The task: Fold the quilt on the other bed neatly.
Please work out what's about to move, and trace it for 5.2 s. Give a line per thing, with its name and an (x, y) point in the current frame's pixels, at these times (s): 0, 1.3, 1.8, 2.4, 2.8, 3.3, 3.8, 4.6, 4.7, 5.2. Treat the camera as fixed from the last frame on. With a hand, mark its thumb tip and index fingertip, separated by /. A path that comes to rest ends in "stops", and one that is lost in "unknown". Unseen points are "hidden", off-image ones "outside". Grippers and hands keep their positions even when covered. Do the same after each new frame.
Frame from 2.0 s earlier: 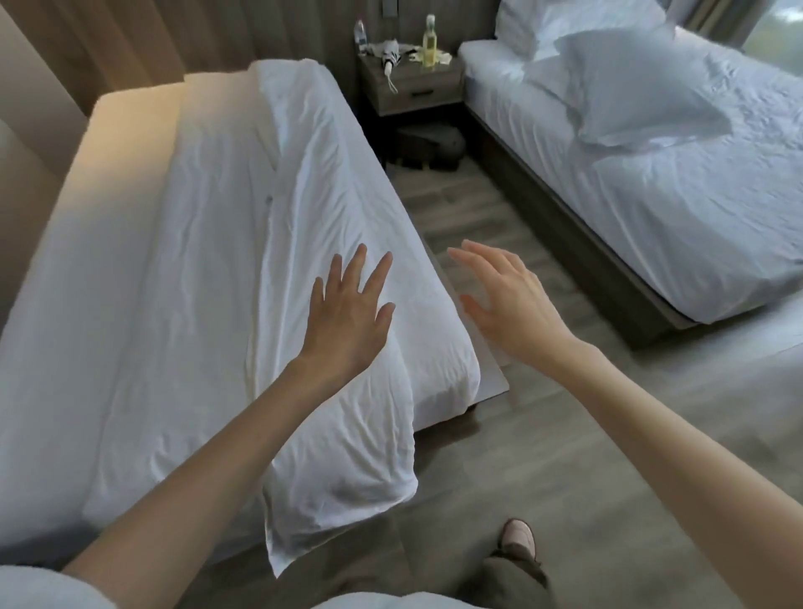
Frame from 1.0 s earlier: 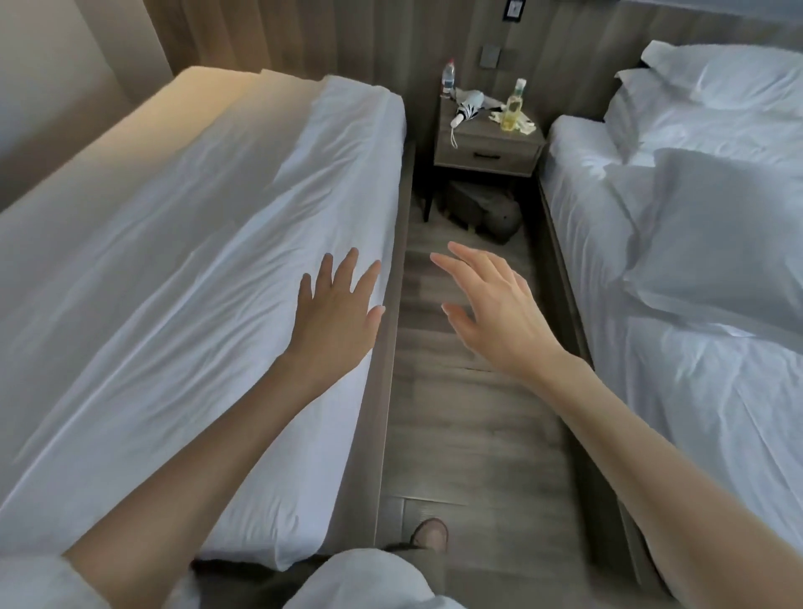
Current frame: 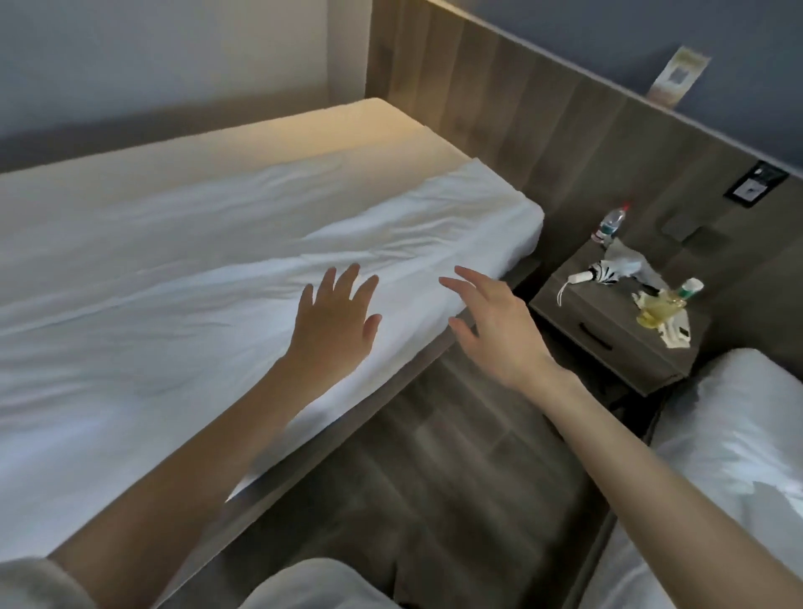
white quilt: (201, 301) (201, 301) (229, 300) (275, 252) (314, 229) (363, 195) (416, 184) (433, 187) (431, 187) (429, 175)
left hand: (379, 312)/(374, 272) (357, 217)/(330, 209) (325, 259)/(299, 251) (324, 245)/(303, 243) (361, 250)/(344, 249) (404, 210)/(390, 201) (446, 184)/(434, 176) (446, 192)/(432, 184) (443, 195)/(430, 188) (445, 187)/(433, 181)
right hand: (454, 319)/(445, 279) (375, 193)/(364, 189) (335, 239)/(324, 225) (340, 189)/(338, 192) (382, 235)/(373, 226) (435, 189)/(428, 181) (469, 167)/(485, 164) (473, 162)/(475, 176) (470, 167)/(475, 176) (467, 162)/(473, 154)

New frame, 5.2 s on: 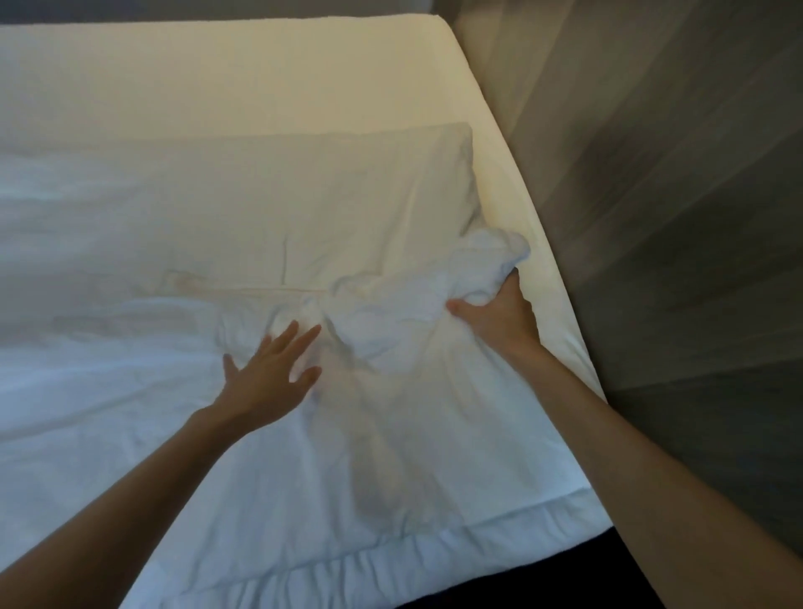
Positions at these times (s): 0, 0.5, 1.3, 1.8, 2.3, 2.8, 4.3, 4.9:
white quilt: (270, 320) (101, 341) outside outside outside outside outside outside
left hand: (322, 362)/(316, 320) (143, 313)/(143, 261) outside outside outside outside outside outside
right hand: (446, 298)/(497, 265) (272, 283)/(306, 234) outside outside outside outside/(32, 301) outside outside

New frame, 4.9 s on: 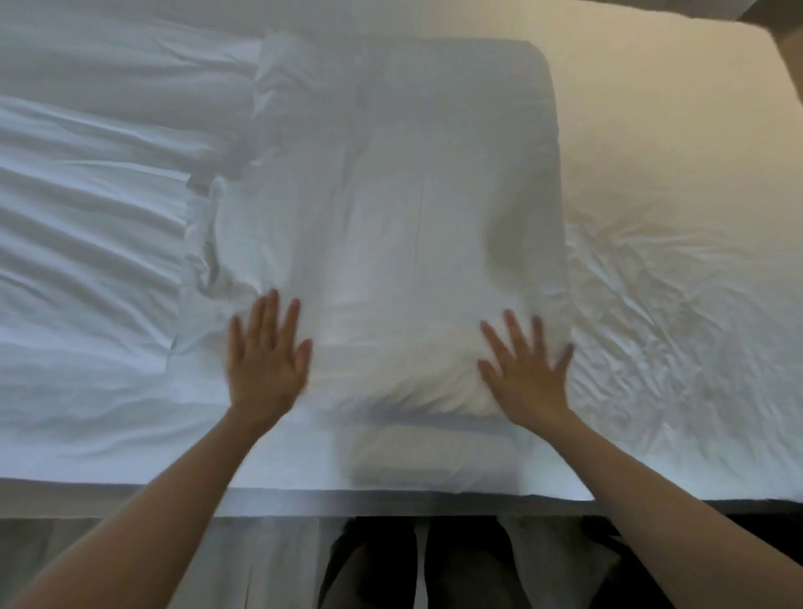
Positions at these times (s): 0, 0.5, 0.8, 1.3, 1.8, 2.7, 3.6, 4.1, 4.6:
white quilt: (289, 226) (284, 215) (284, 215) (324, 218) (338, 226) (295, 222) (218, 201) stops
left hand: (298, 342)/(284, 309) (363, 261)/(358, 217) (379, 179)/(375, 142) (315, 167)/(284, 140) (362, 142)/(349, 117) (328, 224)/(292, 192) (397, 352)/(385, 285) outside/(435, 468) unknown
right hand: (485, 357)/(487, 322) (445, 265)/(454, 218) (425, 200)/(424, 166) (486, 192)/(499, 165) (475, 160)/(487, 134) (481, 238)/(524, 206) (560, 360)/(567, 298) (757, 550)/(751, 397) unknown

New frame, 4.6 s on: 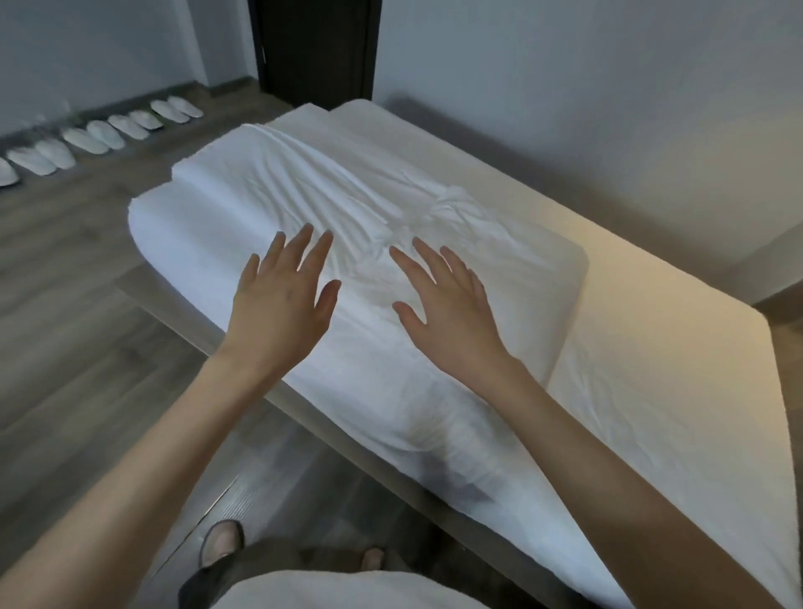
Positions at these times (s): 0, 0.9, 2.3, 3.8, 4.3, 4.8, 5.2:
white quilt: (370, 239) (370, 239) (370, 239) (370, 239) (351, 269) (352, 276) (346, 265)
left hand: (330, 282)/(321, 233) outside outside (241, 85)/(256, 89) (261, 181)/(274, 188) (266, 182)/(271, 187) (251, 157)/(247, 157)
right hand: (395, 298)/(396, 245) (60, 83)/(54, 29) outside (216, 98)/(229, 100) (251, 180)/(259, 167) (249, 182)/(257, 167) (249, 171)/(257, 167)

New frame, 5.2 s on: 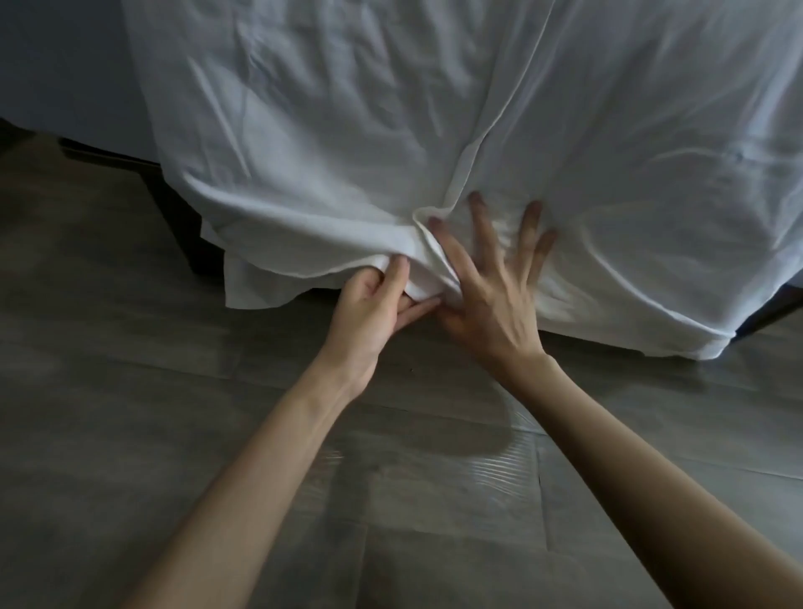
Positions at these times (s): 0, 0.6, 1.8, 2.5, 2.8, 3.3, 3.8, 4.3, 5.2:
white quilt: (464, 132) (479, 96) (500, 126) outside outside outside outside outside outside
left hand: (405, 258)/(431, 251) (421, 297)/(420, 287) (546, 219)/(560, 215) unknown
right hand: (430, 287)/(436, 222) (512, 157)/(509, 152) (565, 145)/(502, 94) unknown

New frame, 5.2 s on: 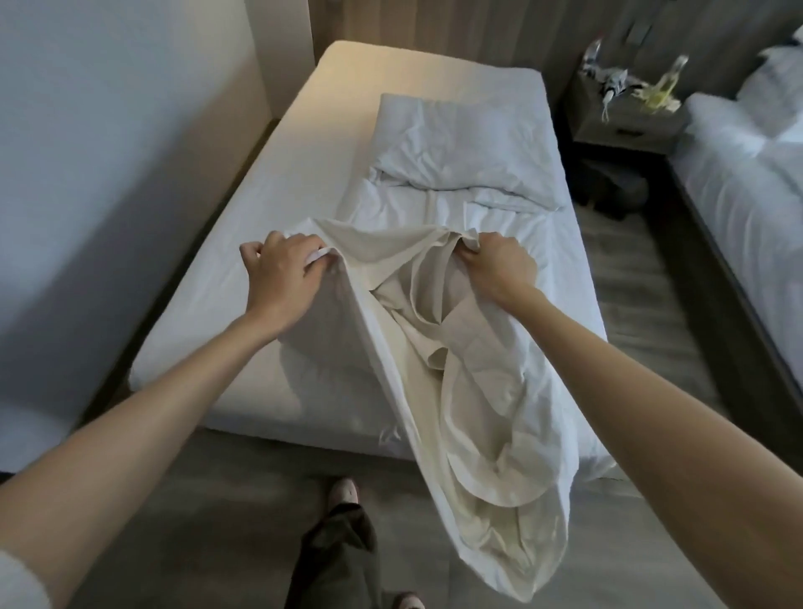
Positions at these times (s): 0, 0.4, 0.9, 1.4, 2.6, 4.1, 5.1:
white quilt: (439, 276) (429, 224) (440, 204) (440, 201) (437, 214) (435, 223) (454, 213)
left hand: (323, 248)/(320, 259) (345, 195)/(339, 200) (432, 271)/(434, 236) (338, 164)/(340, 161) (400, 233)/(408, 233) (402, 229)/(399, 234) (408, 220)/(419, 219)
right hand: (455, 238)/(479, 264) (436, 180)/(463, 205) (445, 182)/(468, 202) (444, 190)/(474, 200) (465, 239)/(449, 228) (524, 265)/(539, 261) (509, 241)/(495, 242)

